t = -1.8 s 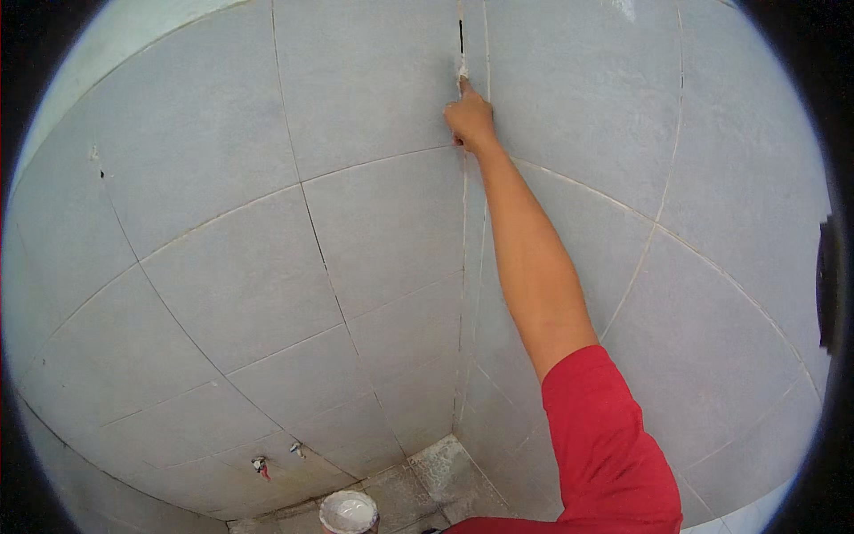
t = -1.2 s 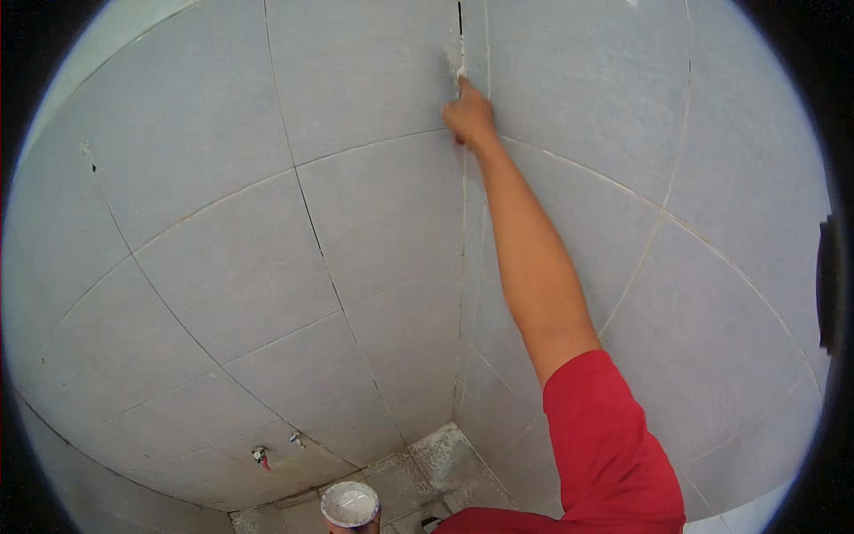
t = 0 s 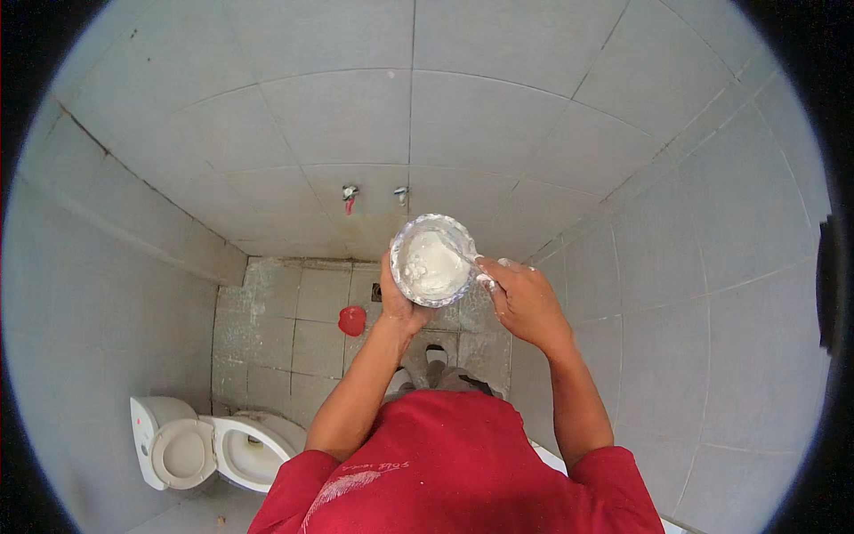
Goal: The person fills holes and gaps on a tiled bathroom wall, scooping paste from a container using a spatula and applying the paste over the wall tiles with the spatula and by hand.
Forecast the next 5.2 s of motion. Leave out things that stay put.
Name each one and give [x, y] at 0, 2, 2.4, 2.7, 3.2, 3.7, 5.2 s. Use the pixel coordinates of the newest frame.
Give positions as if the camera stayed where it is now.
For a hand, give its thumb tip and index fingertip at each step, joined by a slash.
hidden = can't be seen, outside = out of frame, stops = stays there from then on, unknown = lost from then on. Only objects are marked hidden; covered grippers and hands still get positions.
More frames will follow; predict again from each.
round plastic container of white paste: [432, 260] [431, 263] [445, 274] [440, 280] [447, 283] [456, 289] [446, 290]
wide metal putty spatula: [467, 262] [445, 268] [456, 251] [471, 231] [477, 231] [462, 237] [444, 241]
left hand: [390, 244]/[433, 232] [390, 256]/[425, 238] [414, 254]/[450, 248] [395, 254]/[445, 253] [398, 256]/[448, 255] [414, 255]/[456, 264] [413, 256]/[453, 267]
right hand: [491, 285]/[478, 263] [464, 292]/[466, 284] [478, 247]/[478, 243] [498, 243]/[498, 235] [489, 252]/[482, 252] [477, 264]/[468, 254] [497, 263]/[482, 240]

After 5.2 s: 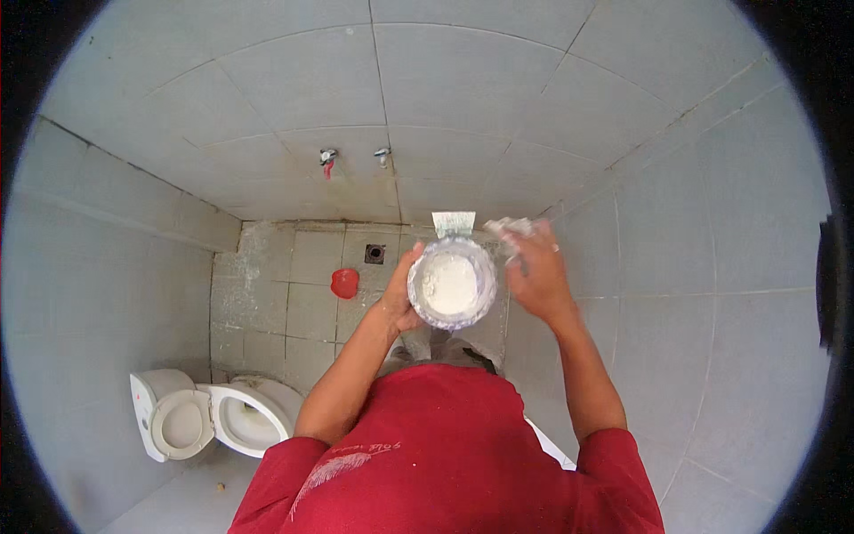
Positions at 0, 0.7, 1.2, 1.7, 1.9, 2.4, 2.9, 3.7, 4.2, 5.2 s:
round plastic container of white paste: [451, 283] [445, 272] [456, 259] [439, 272] [416, 272] [397, 272] [398, 259] [524, 215] [343, 198] [305, 197]
wide metal putty spatula: [454, 226] [436, 229] [433, 222] [412, 232] [381, 236] [354, 252] [352, 252] [489, 194] [286, 180] [260, 183]
small paste-covered spatula: [511, 238] [434, 282] [450, 277] [439, 281] [426, 286] [410, 280] [415, 269] [545, 194] [389, 70] hidden
left hand: [415, 241]/[461, 255] [417, 242]/[458, 252] [424, 230]/[466, 241] [401, 243]/[447, 248] [379, 253]/[423, 252] [355, 264]/[397, 245] [360, 263]/[393, 240] [497, 210]/[510, 193] [280, 210]/[328, 175] [245, 206]/[286, 175]
right hand: [515, 260]/[500, 231] [440, 301]/[433, 290] [450, 289]/[441, 279] [437, 289]/[430, 278] [423, 292]/[416, 279] [416, 288]/[403, 275] [425, 273]/[405, 265] [546, 203]/[538, 192] [392, 75]/[377, 67] unknown

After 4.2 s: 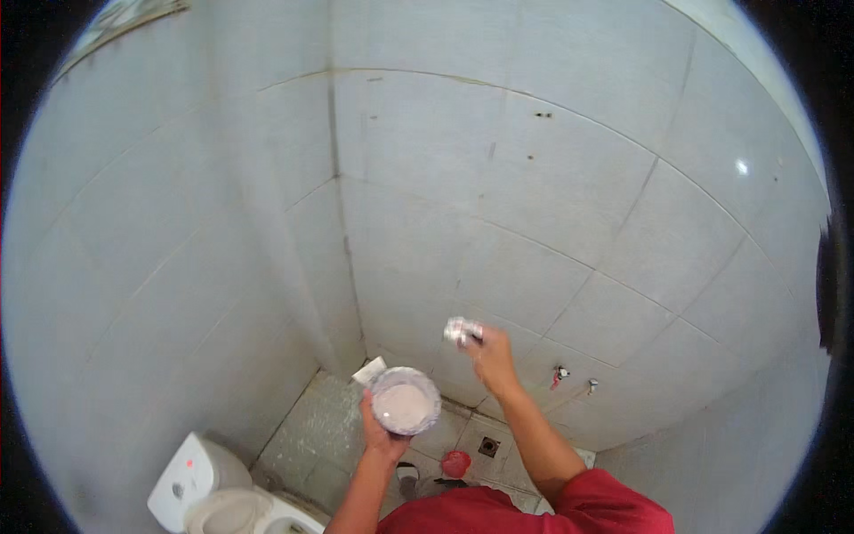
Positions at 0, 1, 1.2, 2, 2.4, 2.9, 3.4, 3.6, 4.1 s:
round plastic container of white paste: [404, 400] [378, 386] stops
wide metal putty spatula: [371, 372] [350, 362] [352, 362] [358, 363] stops
small paste-covered spatula: [462, 332] [573, 126] [583, 125] [566, 125] [564, 133] [560, 131] [552, 131] [551, 135] [516, 187]
left hand: [361, 392]/[399, 380] [336, 374]/[369, 363] [340, 376]/[373, 367] [339, 373]/[374, 368] [346, 363]/[381, 365] stops
right hand: [462, 337]/[455, 327] [572, 124]/[575, 129] [579, 124]/[586, 131] [555, 122]/[563, 133] [550, 127]/[556, 142] [548, 123]/[551, 140] [537, 131]/[545, 143] [538, 129]/[543, 135] [511, 187]/[509, 185]

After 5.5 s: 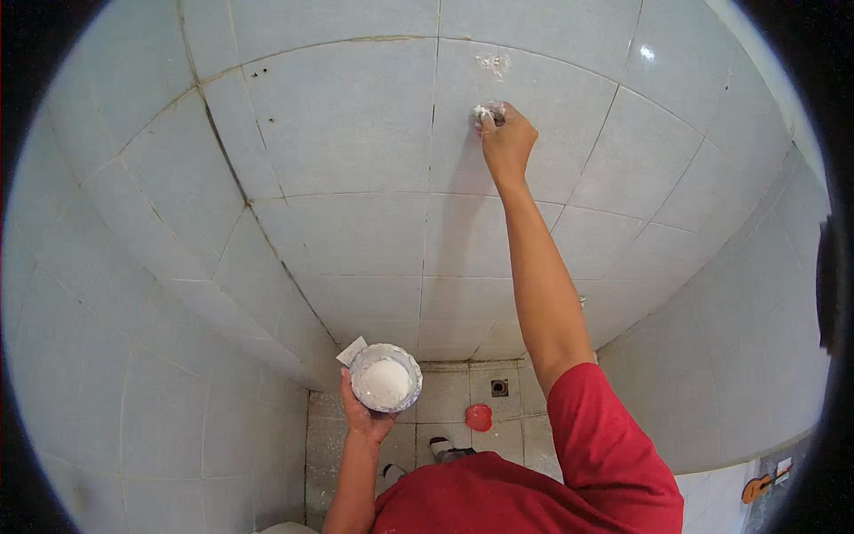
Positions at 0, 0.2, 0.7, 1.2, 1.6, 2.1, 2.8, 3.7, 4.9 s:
round plastic container of white paste: [386, 378] [387, 377] [391, 367] [393, 369] [391, 370] [389, 371] [390, 369] [442, 266] [442, 269]
wide metal putty spatula: [354, 352] [357, 349] [359, 333] [366, 331] [363, 333] [359, 335] [361, 332] [396, 279] [396, 278]
small paste-covered spatula: [492, 115] [505, 123] [493, 194] [488, 193] [488, 181] [488, 171] [472, 146] [470, 146] [485, 144]
left hand: [340, 371]/[378, 357] [340, 368]/[381, 355] [341, 354]/[386, 342] [343, 353]/[388, 342] unknown
right hand: [484, 116]/[486, 113] [496, 125]/[499, 124] [488, 197]/[494, 194] [480, 197]/[485, 190] [479, 183]/[484, 174] [485, 174]/[489, 167] [457, 149]/[469, 150] [455, 155]/[469, 148] [462, 155]/[480, 150]

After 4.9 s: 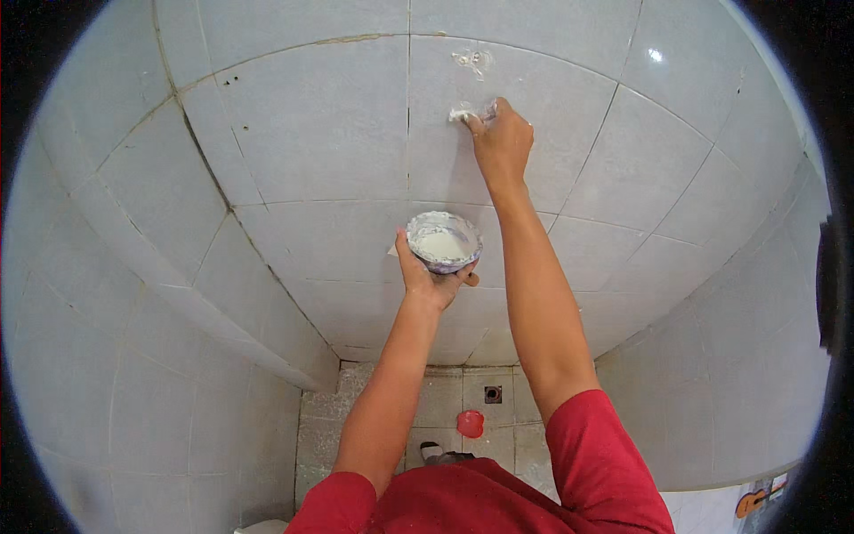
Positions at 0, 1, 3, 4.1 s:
small paste-covered spatula: [492, 111] [534, 100] [550, 65] [531, 54]
right hand: [467, 121]/[487, 117] [495, 118]/[531, 98] [507, 76]/[546, 64] [483, 66]/[530, 57]

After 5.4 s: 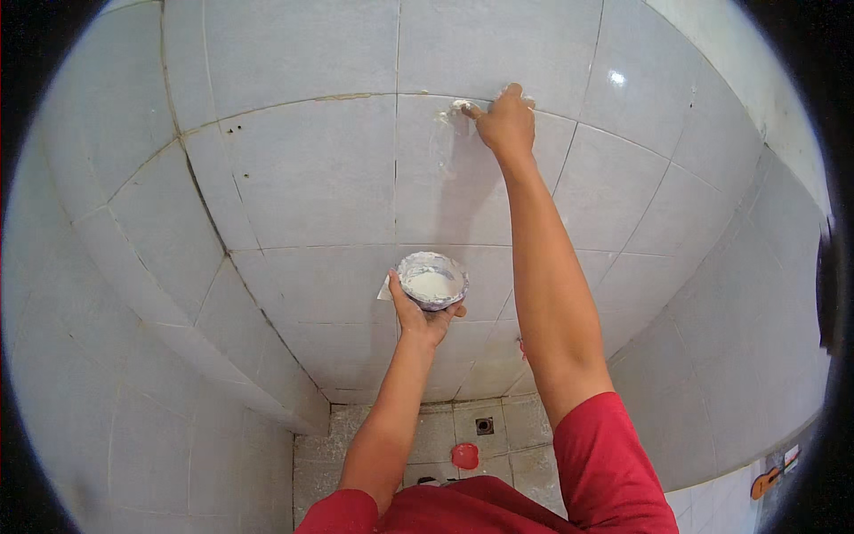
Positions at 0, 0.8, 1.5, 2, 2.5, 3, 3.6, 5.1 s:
round plastic container of white paste: [431, 280] [428, 281] [427, 282] [431, 281] [423, 282] [404, 292] [396, 301] [402, 295]
wide metal putty spatula: [386, 290] [381, 290] [381, 293] [384, 292] [376, 288] [361, 297] [352, 298] [355, 305]
small paste-covered spatula: [511, 96] [510, 102] [501, 103] [503, 107] [484, 146] [419, 276] [412, 285] [367, 85]
left hand: [389, 271]/[426, 266] [386, 272]/[424, 266] [383, 275]/[421, 266] [386, 274]/[422, 265] [377, 281]/[411, 266] [365, 294]/[396, 274] [358, 306]/[383, 285] [361, 303]/[384, 283]
right hand: [465, 114]/[507, 96] [470, 123]/[508, 103] [463, 114]/[502, 101] [468, 114]/[501, 108] [458, 168]/[476, 145] [429, 289]/[416, 281] [415, 305]/[405, 305] [368, 89]/[366, 87]

